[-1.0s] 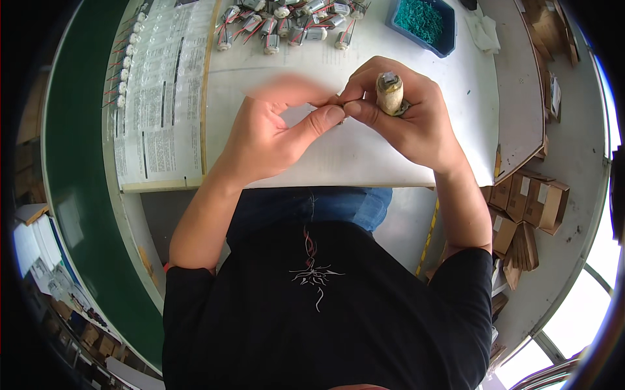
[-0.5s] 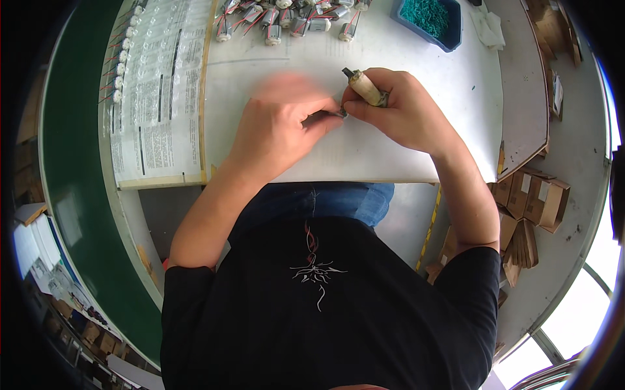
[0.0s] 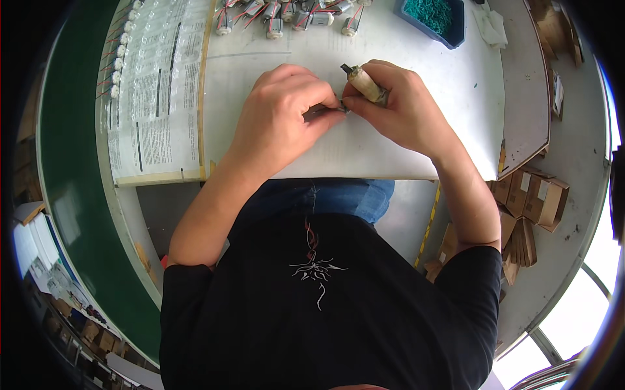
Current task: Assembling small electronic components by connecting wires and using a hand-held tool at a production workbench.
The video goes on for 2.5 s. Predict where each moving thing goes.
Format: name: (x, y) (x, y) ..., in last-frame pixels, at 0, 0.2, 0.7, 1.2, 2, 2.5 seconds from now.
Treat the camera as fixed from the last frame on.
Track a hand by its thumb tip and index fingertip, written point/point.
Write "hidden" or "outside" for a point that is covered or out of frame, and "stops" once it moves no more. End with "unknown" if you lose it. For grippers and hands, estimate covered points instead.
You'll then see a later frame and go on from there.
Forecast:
tape-wrapped hand tool with purple handle: (367, 86) (366, 86) (365, 88) (375, 94) (398, 117) (400, 117)
right hand: (351, 103)/(353, 91) (350, 100)/(353, 90) (348, 100)/(354, 89) (353, 104)/(370, 101) (351, 109)/(378, 113) (349, 115)/(376, 115)

